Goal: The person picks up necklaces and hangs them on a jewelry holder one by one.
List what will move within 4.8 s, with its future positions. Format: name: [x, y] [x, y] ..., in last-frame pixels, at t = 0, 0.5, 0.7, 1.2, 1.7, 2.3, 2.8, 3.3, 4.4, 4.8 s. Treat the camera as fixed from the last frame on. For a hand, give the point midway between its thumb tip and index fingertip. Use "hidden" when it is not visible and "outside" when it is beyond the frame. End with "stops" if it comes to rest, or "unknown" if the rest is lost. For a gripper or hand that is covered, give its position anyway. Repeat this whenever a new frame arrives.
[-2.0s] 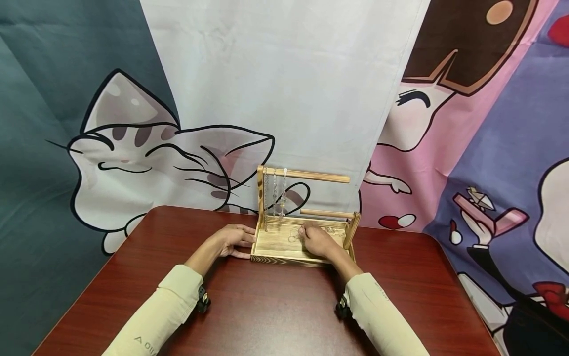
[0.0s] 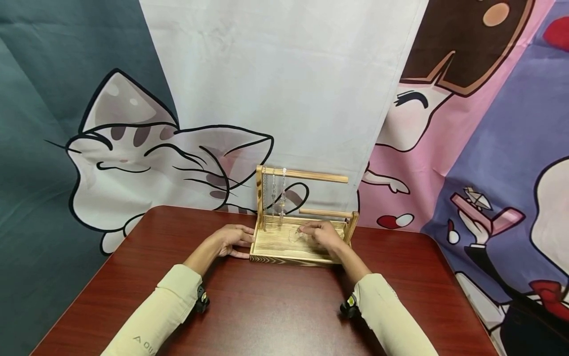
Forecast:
long thin chain necklace: [297, 235] [301, 235] [305, 234] [308, 234] [311, 230] [315, 222] [318, 212] [325, 203] [349, 181] [355, 176]
right hand: [298, 231] [305, 227] [307, 225] [308, 224] [313, 213] [319, 199] [324, 185] [331, 174] [358, 140] [368, 135]

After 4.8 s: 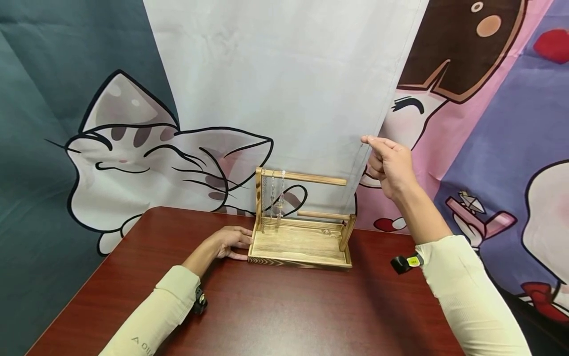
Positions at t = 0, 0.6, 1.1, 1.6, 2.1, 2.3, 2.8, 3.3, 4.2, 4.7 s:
long thin chain necklace: [354, 179] [350, 190] [344, 194] [339, 195] [331, 197] [328, 198] [319, 198] [308, 199] [291, 203] [290, 204]
right hand: [366, 138] [357, 155] [349, 158] [343, 161] [334, 164] [331, 165] [321, 165] [309, 167] [289, 183] [290, 187]

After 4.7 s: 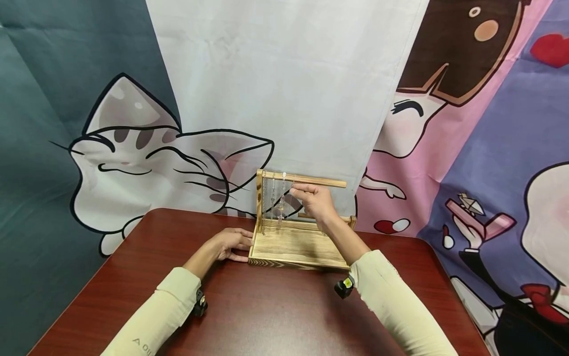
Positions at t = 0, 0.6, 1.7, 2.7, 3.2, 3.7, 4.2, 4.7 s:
thin chain necklace with small pendant: [327, 234] [327, 234] [327, 234] [327, 234] [327, 234] [327, 235] [326, 235] [315, 237]
right hand: [291, 188] [297, 194] [289, 223] [296, 236] [313, 238] [315, 238] [315, 239] [308, 241]

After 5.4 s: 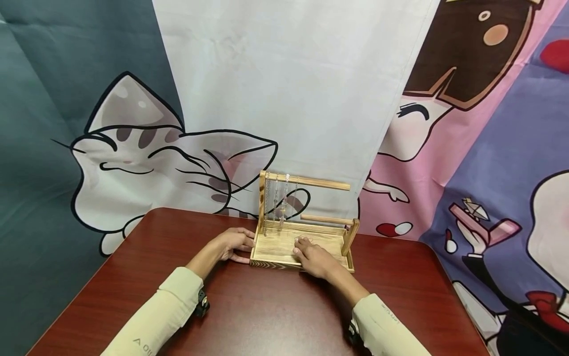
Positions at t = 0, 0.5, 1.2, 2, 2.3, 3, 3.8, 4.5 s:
right hand: [293, 246] [288, 252] [301, 249] [303, 243] [303, 245] [307, 244] [310, 241] [311, 234]

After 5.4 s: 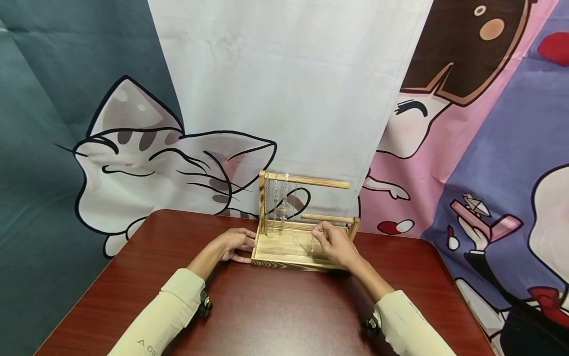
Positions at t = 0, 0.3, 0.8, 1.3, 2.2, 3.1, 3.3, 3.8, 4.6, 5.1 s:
thin chain necklace with small pendant: [308, 243] [308, 242] [310, 237] [316, 228] [329, 200] [348, 181] [350, 178] [354, 180] [348, 183] [343, 182]
right hand: [313, 234] [312, 231] [313, 222] [320, 210] [333, 188] [354, 159] [358, 156] [361, 166] [353, 172] [349, 173]

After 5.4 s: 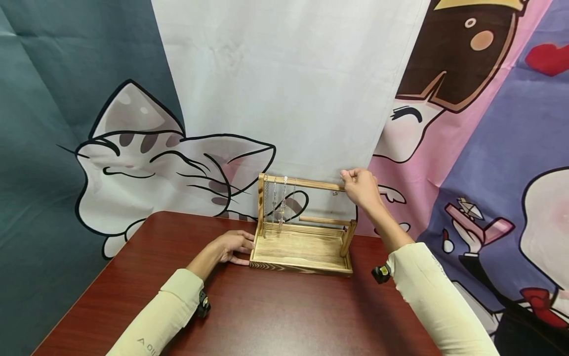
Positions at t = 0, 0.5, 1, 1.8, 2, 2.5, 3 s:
thin chain necklace with small pendant: [338, 185] [330, 185] [323, 185] [310, 186] [307, 186] [303, 194] [303, 202]
right hand: [342, 174] [335, 174] [325, 174] [310, 175] [307, 175] [305, 177] [307, 185]

